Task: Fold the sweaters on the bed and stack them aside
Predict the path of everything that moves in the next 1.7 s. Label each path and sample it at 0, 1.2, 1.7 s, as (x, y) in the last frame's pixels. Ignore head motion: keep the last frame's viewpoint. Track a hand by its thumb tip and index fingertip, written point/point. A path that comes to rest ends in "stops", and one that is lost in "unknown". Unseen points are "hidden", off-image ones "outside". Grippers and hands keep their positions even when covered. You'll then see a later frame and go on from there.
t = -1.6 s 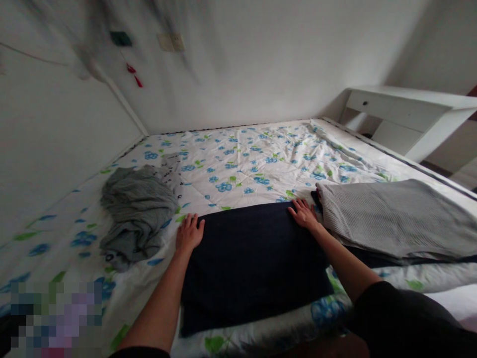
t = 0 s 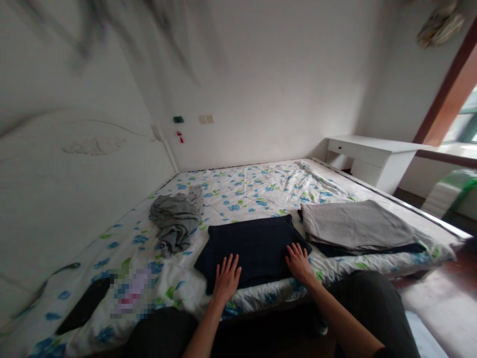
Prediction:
left hand: (238, 269)/(237, 256) (215, 268)/(215, 262) (212, 239)/(211, 239)
right hand: (286, 257)/(285, 246) (268, 310)/(261, 277) (287, 229)/(285, 227)

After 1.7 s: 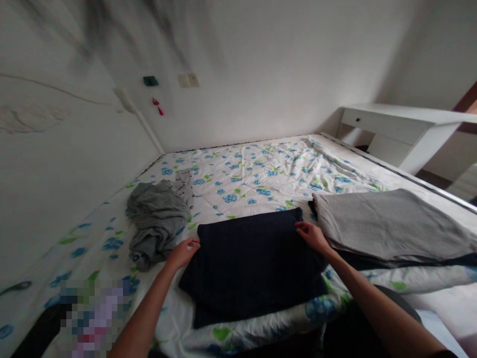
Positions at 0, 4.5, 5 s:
navy blue sweater: (255, 264) (381, 226) (381, 226)
left hand: (201, 245)/(200, 243) (147, 245)/(137, 248) (156, 221)/(147, 229)
right hand: (297, 229)/(295, 226) (286, 264)/(281, 262) (285, 262)/(282, 261)

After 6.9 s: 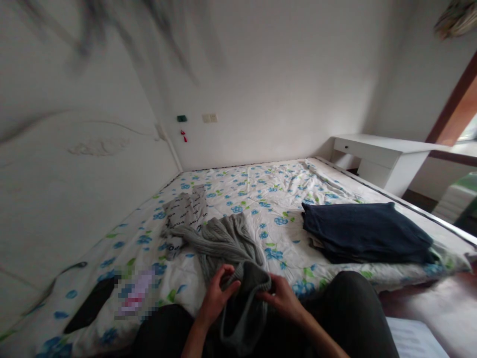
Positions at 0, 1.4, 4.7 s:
gray cable-knit sweater: (233, 266) (239, 267) (239, 240)
right hand: (254, 300)/(252, 292) (248, 260)/(247, 241) (304, 184)/(301, 181)

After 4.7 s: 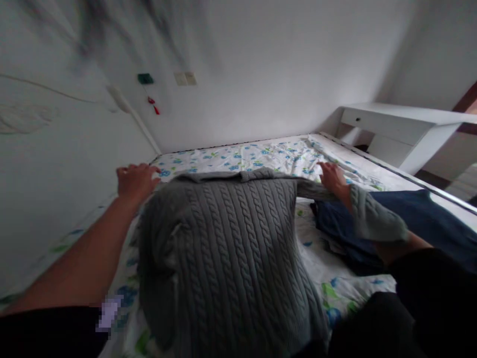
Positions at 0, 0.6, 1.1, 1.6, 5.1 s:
gray cable-knit sweater: (235, 259) (246, 264) (252, 268) hidden (249, 251)
left hand: (161, 170)/(152, 172) (214, 319)/(198, 316) (205, 336)/(185, 330) (214, 268)/(212, 269) (214, 247)/(210, 243)
right hand: (321, 173)/(316, 168) (310, 293)/(316, 292) (322, 264)/(326, 263) unknown

